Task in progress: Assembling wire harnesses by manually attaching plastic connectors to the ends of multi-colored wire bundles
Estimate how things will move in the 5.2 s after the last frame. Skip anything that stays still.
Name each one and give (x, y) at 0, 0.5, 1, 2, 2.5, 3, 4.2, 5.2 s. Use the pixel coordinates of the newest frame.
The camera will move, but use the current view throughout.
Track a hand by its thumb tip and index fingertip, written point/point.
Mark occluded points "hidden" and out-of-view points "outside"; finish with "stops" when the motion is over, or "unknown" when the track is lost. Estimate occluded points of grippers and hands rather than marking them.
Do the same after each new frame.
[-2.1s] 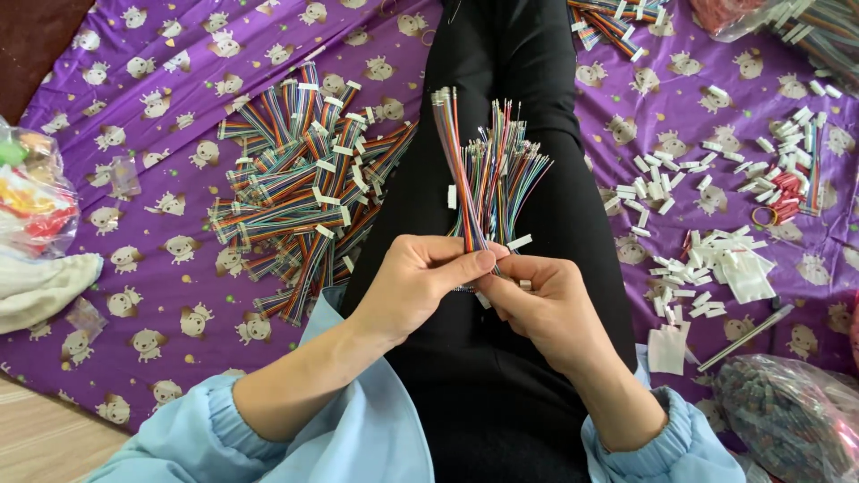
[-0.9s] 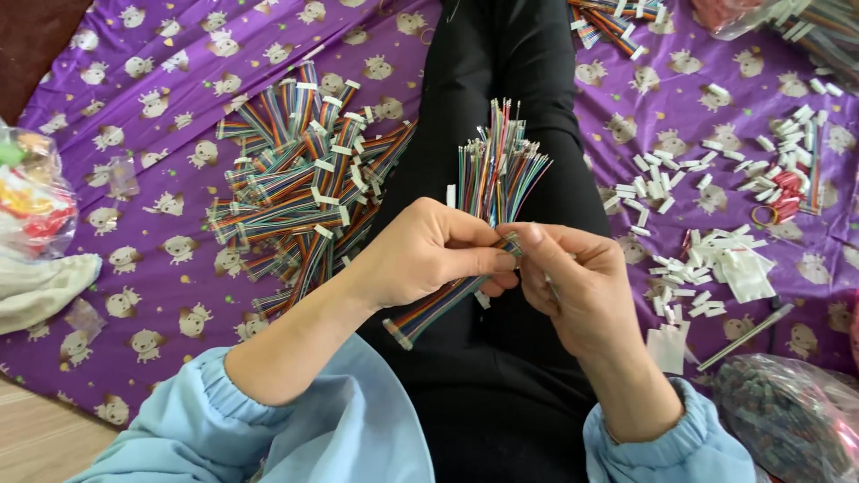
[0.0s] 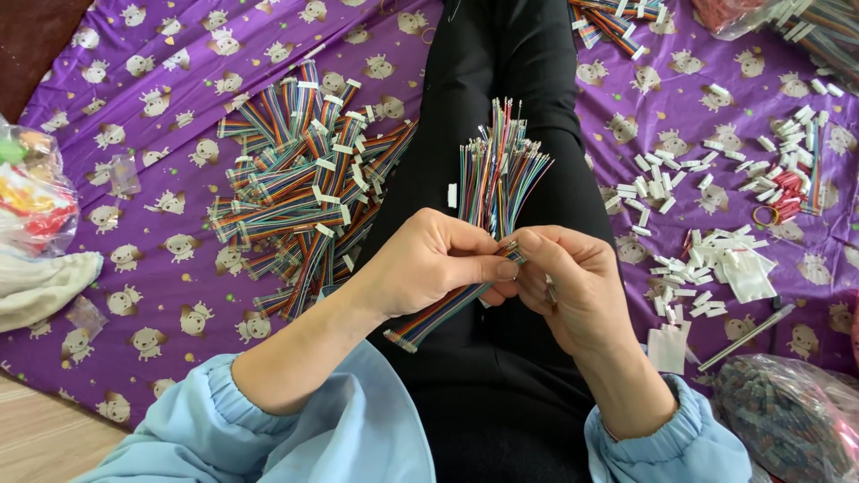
rainbow ribbon cable: (454, 299) (454, 304) (450, 299) (450, 304) (437, 281) (459, 275) (444, 242) (438, 238)
handful of white plastic connectors: hidden (551, 290) (547, 295) (545, 299) (537, 279) (545, 271) (590, 248) (581, 241)
left hand: (520, 272)/(517, 273) (516, 281)/(517, 282) (511, 269)/(510, 272) (509, 273)/(510, 278) (489, 248)/(490, 260) (519, 256)/(519, 261) (520, 242)/(519, 242) (508, 242)/(509, 241)
right hand: (525, 237)/(508, 242) (524, 242)/(509, 251) (523, 241)/(508, 259) (520, 235)/(501, 269) (549, 248)/(497, 224) (527, 225)/(511, 213) (550, 224)/(536, 214) (540, 232)/(530, 216)

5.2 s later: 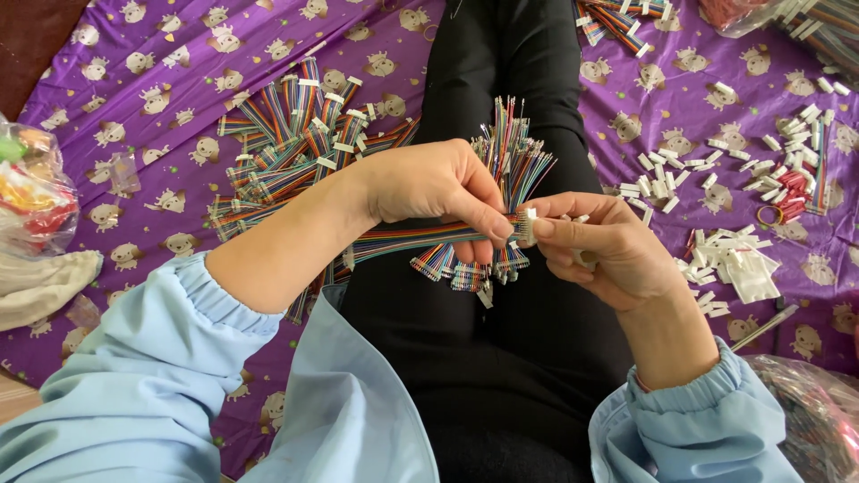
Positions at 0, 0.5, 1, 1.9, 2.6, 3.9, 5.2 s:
rainbow ribbon cable: (436, 236) (431, 241) (431, 244) (442, 213) (431, 218) (248, 278) (248, 278)
rainbow ribbon cable: hidden hidden hidden hidden hidden (512, 180) (466, 184)
handful of white plastic connectors: (581, 239) (572, 229) (572, 228) (573, 225) (567, 232) (544, 282) hidden
white plastic connector: (530, 225) (521, 227) (520, 224) (528, 209) (524, 209) (243, 234) (243, 234)
left hand: (507, 240)/(509, 239) (500, 246)/(498, 245) (508, 239)/(511, 255) (506, 213)/(480, 228) (516, 220)/(493, 226) (495, 202)/(511, 220) (456, 121)/(476, 122)
right hand: (540, 230)/(530, 214) (527, 231)/(525, 222) (517, 232)/(524, 215) (522, 216)/(528, 206) (527, 217)/(523, 212) (503, 250)/(514, 281) (486, 264)/(495, 292)

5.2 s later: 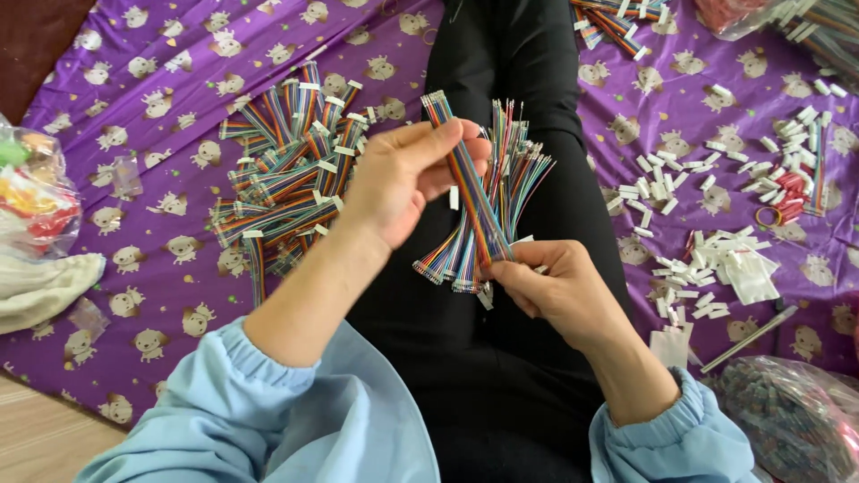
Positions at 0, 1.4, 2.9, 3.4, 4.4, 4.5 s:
rainbow ribbon cable: (467, 185) (462, 285) (454, 297) (446, 266) (425, 281) (420, 282)
handful of white plastic connectors: hidden (558, 271) (554, 274) (544, 259) (535, 288) (541, 289)
left hand: (458, 122)/(477, 124) (529, 248)/(529, 251) (523, 258)/(521, 256) (499, 230)/(502, 240) (496, 280)/(494, 287) (490, 279)/(489, 282)
right hand: (487, 264)/(496, 291) (536, 199)/(527, 208) (517, 212)/(512, 211) (551, 206)/(517, 204) (506, 264)/(495, 253) (509, 259)/(496, 252)

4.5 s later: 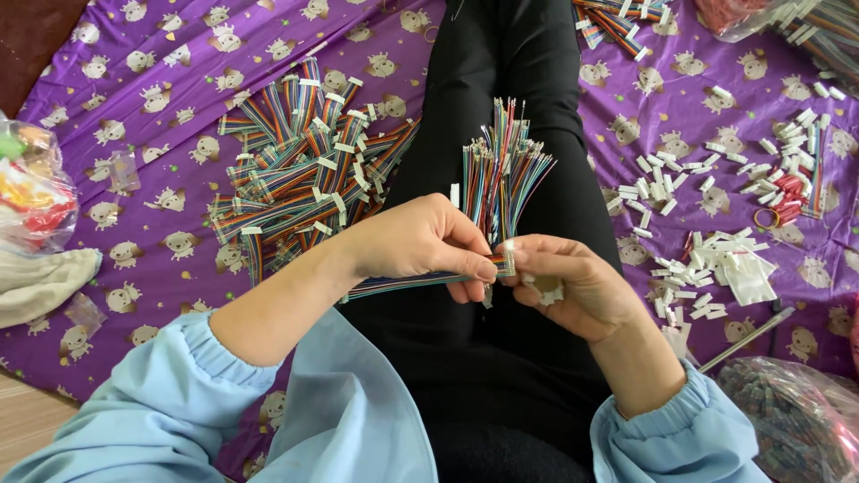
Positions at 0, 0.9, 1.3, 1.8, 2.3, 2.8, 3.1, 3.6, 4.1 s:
rainbow ribbon cable: (424, 279) (419, 276) (420, 278) (422, 279) (420, 278) (418, 279) (424, 269) (423, 264) (429, 258)
handful of white plastic connectors: (545, 287) (566, 296) (567, 300) (568, 301) (565, 300) (554, 265) (565, 265) (556, 268) (553, 265)
white plastic connector: (509, 256) (511, 268) (513, 272) (512, 274) (510, 271) (502, 261) (514, 251) (508, 253) (508, 243)
left hand: (495, 277)/(494, 280) (489, 281)/(488, 284) (489, 287)/(489, 288) (490, 290)/(490, 290) (488, 286)/(487, 288) (487, 276)/(485, 285) (484, 264)/(490, 284) (488, 259)/(481, 285) (490, 253)/(476, 262)
right hand: (514, 257)/(500, 250) (520, 271)/(503, 261) (523, 278)/(507, 265) (521, 281)/(505, 268) (517, 276)/(504, 268) (501, 267)/(501, 256) (509, 260)/(514, 250) (502, 264)/(506, 255) (501, 251)/(506, 241)

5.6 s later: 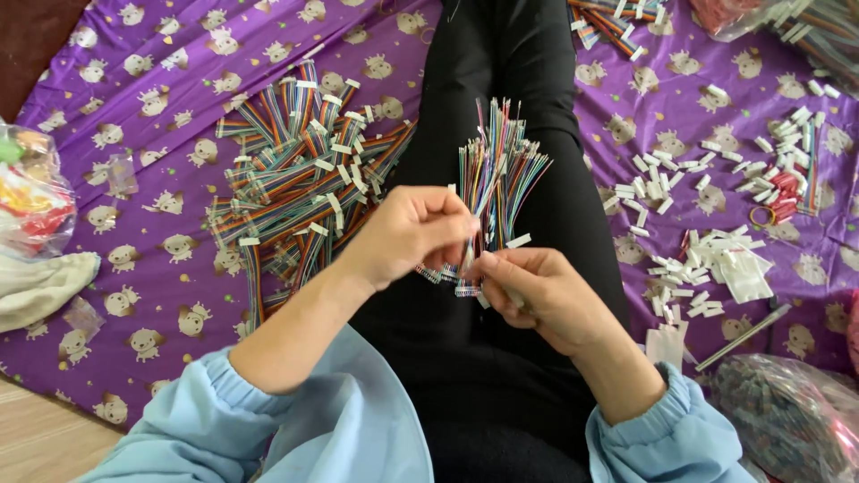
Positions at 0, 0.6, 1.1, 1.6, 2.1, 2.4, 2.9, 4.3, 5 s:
rainbow ribbon cable: (479, 215) (481, 190) (493, 184) (454, 213) (461, 287) (460, 284) (460, 276) (438, 291) (411, 283)
handful of white plastic connectors: (517, 298) hidden hidden hidden hidden hidden (553, 288) (555, 305) (563, 306)
left hand: (474, 226)/(471, 235) (487, 255)/(516, 250) (506, 242)/(517, 226) (450, 151)/(469, 158) (527, 246)/(524, 248) (528, 248)/(527, 251) (523, 242)/(521, 246) (500, 286)/(503, 288) (479, 298)/(475, 299)
right hand: (482, 256)/(473, 283) (494, 287)/(502, 311) (485, 275)/(488, 283) (468, 295)/(468, 301) (517, 202)/(505, 204) (538, 206)/(516, 208) (551, 210)/(519, 219) (510, 261)/(492, 246) (505, 286)/(491, 267)

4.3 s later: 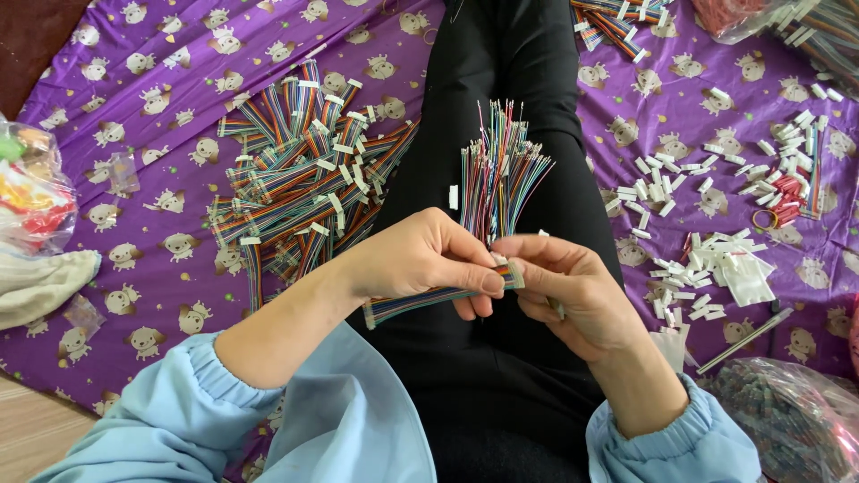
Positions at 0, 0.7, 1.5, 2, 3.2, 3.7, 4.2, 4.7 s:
rainbow ribbon cable: (440, 293) (413, 284) (408, 283) (406, 288) (411, 280) (426, 270) (330, 216) (300, 240)
handful of white plastic connectors: (557, 307) (565, 308) (562, 310) hidden (545, 284) (553, 275) hidden hidden
white plastic connector: (507, 267) (505, 281) (502, 278) (495, 283) (493, 272) (500, 255) (373, 187) (331, 204)
left hand: (503, 288)/(505, 290) (482, 300)/(477, 301) (479, 296)/(479, 297) (473, 299)/(473, 300) (480, 279)/(473, 303) (481, 264)/(465, 277) (381, 202)/(380, 175) (472, 298)/(465, 252)
right hand: (513, 263)/(495, 248) (507, 288)/(493, 268) (504, 284)/(491, 264) (497, 287)/(491, 269) (487, 277)/(489, 265) (495, 258)/(496, 250) (567, 219)/(566, 219) (542, 231)/(536, 233)

